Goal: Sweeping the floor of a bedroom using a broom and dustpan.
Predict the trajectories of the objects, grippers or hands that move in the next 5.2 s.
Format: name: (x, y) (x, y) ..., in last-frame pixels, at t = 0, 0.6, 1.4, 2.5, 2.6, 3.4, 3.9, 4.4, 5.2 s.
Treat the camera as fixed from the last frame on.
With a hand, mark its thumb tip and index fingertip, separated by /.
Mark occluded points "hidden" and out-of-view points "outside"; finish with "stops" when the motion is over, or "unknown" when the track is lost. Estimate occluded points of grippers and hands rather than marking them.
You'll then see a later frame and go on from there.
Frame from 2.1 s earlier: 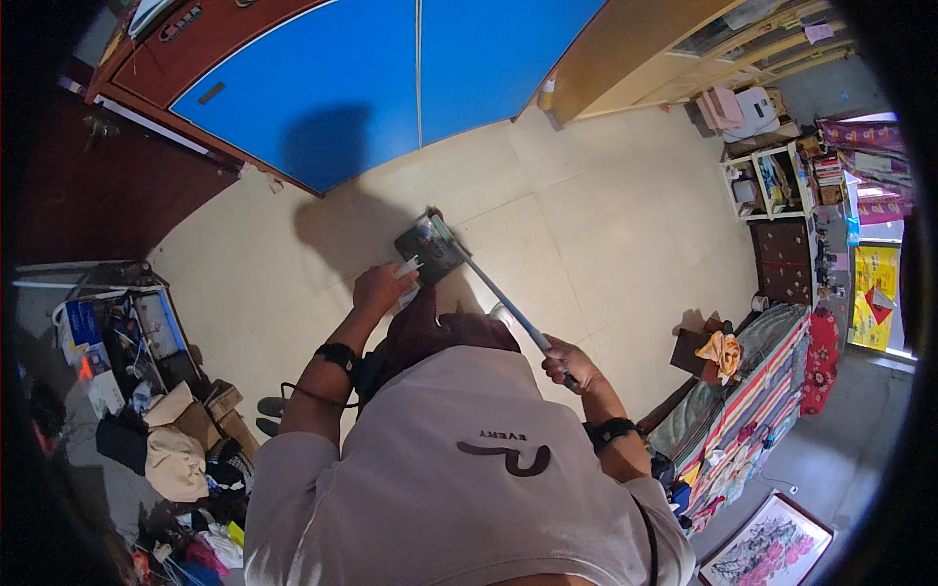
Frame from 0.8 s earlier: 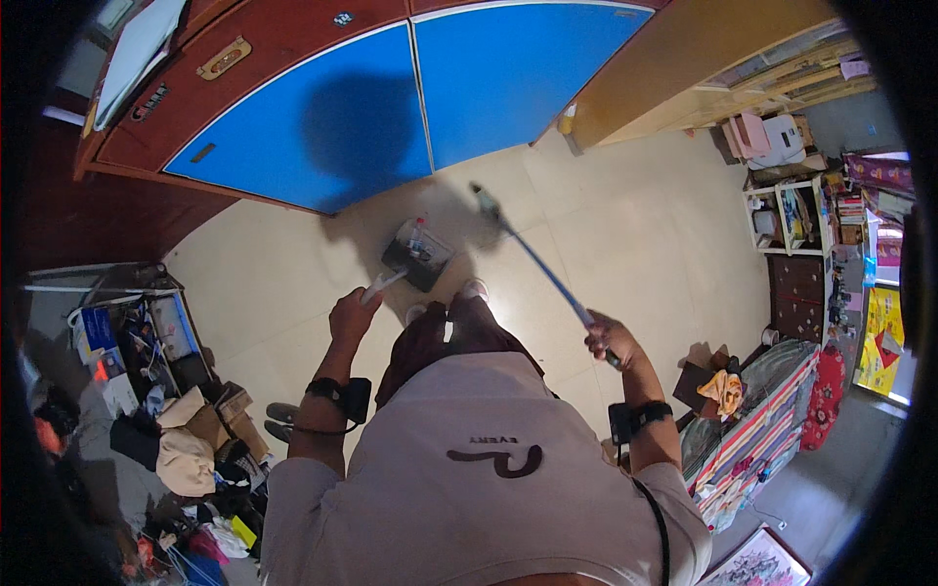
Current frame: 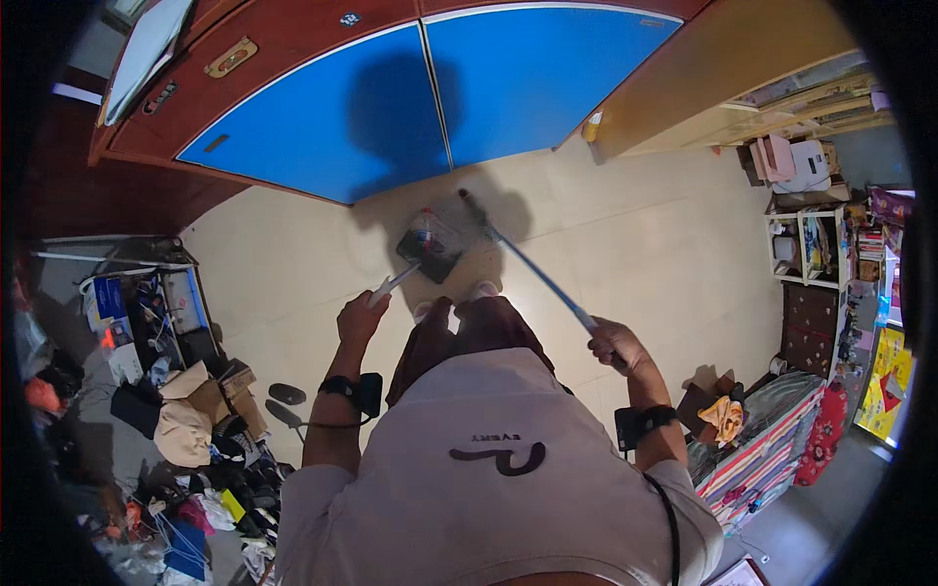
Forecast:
long-handled broom: (536, 270) (536, 215) (453, 242) (531, 296) (517, 292) (445, 314) (392, 330) (412, 350) (380, 306)
long-handled green dustpan: (428, 251) (421, 244) (356, 244) (389, 254) (391, 261) (355, 262) (349, 259) (340, 253) (322, 238)
left hand: (388, 295)/(374, 301) (377, 283)/(362, 285) (329, 268)/(319, 263) (336, 282)/(326, 274) (339, 285)/(328, 275) (318, 274)/(313, 265) (313, 267)/(310, 259) (306, 255)/(303, 244) (287, 255)/(283, 249)
right hand: (593, 328)/(587, 323) (533, 264)/(536, 262) (463, 309)/(468, 297) (512, 337)/(516, 335) (498, 337)/(501, 336) (442, 384)/(456, 369) (382, 387)/(388, 373) (386, 414)/(402, 402) (379, 380)/(397, 365)

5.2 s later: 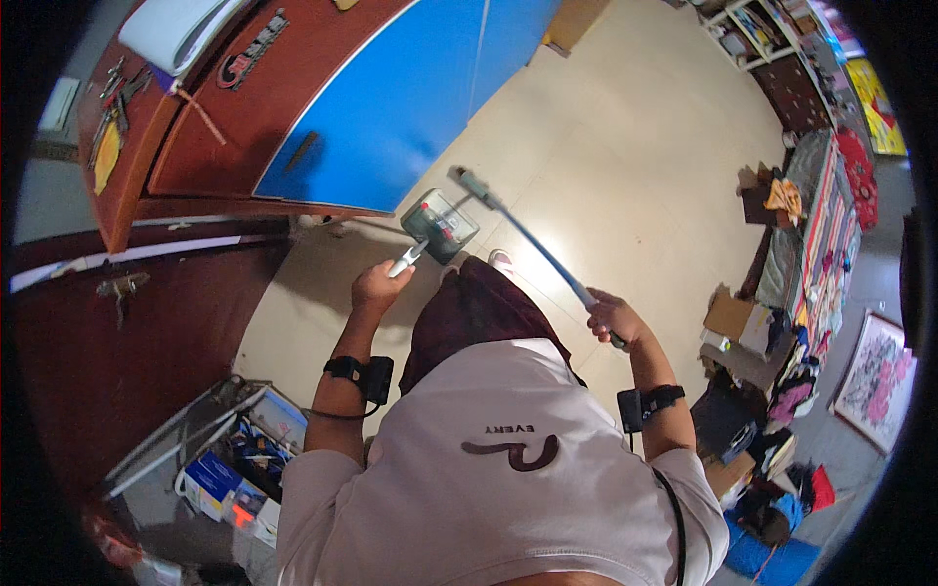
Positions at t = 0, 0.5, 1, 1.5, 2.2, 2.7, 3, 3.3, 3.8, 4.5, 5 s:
long-handled broom: (539, 249) (521, 203) (512, 206) (515, 264) (509, 312) (466, 325) (478, 330) (556, 300) (510, 364) (566, 387) (575, 389)
long-handled green dustpan: (437, 230) (428, 234) (424, 242) (407, 273) (374, 305) (383, 298) (392, 295) (425, 294) (466, 297) (498, 316) (516, 324)
left hand: (413, 270)/(398, 272) (397, 289)/(380, 291) (382, 304)/(368, 312) (357, 330)/(343, 331) (339, 335)/(330, 333) (344, 327)/(333, 326) (350, 325)/(336, 323) (363, 316)/(349, 310) (406, 315)/(393, 303) (445, 335)/(433, 319) (461, 343)/(445, 329)
right hand: (590, 308)/(586, 290) (557, 260)/(555, 245) (575, 254)/(563, 230) (585, 318)/(575, 290) (548, 373)/(557, 346) (495, 372)/(491, 362) (521, 383)/(520, 361) (543, 356)/(557, 339) (525, 424)/(524, 402) (554, 432)/(554, 421) (577, 450)/(578, 431)

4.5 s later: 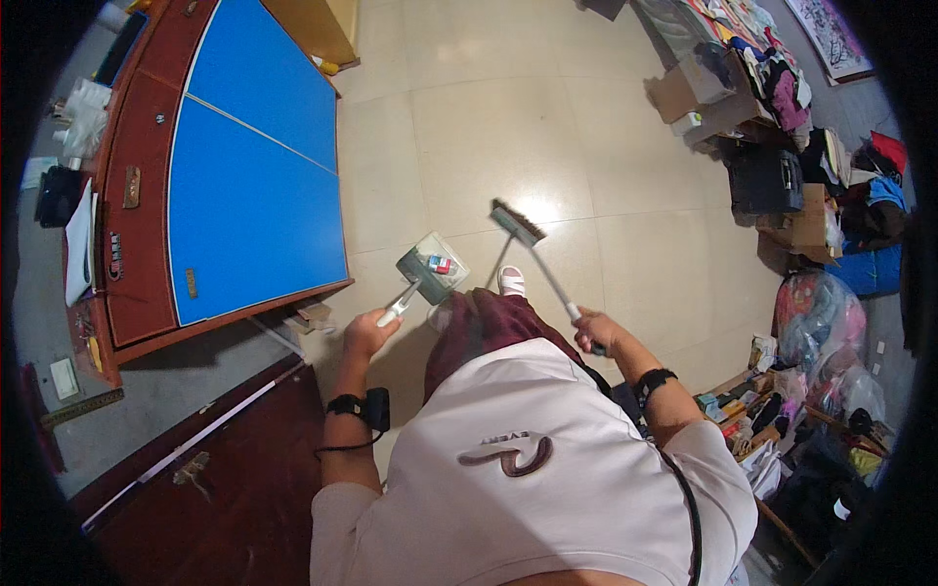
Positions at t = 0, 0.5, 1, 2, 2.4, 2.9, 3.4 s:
long-handled broom: (548, 274) (552, 268) (596, 260) (596, 305) (549, 367) (642, 366) (602, 400)
long-handled green dustpan: (429, 272) (448, 264) (460, 265) (495, 294) (522, 306) (549, 319) (568, 337)
left hand: (400, 321)/(387, 318) (413, 315)/(398, 316) (416, 313)/(400, 312) (437, 316)/(421, 311) (466, 312)/(448, 306) (489, 324)/(471, 316) (508, 329)/(490, 323)
right hand: (575, 320)/(570, 312) (606, 318)/(600, 301) (601, 308)/(603, 295) (575, 351)/(580, 340) (551, 415)/(549, 398) (618, 405)/(624, 390) (599, 449)/(596, 433)

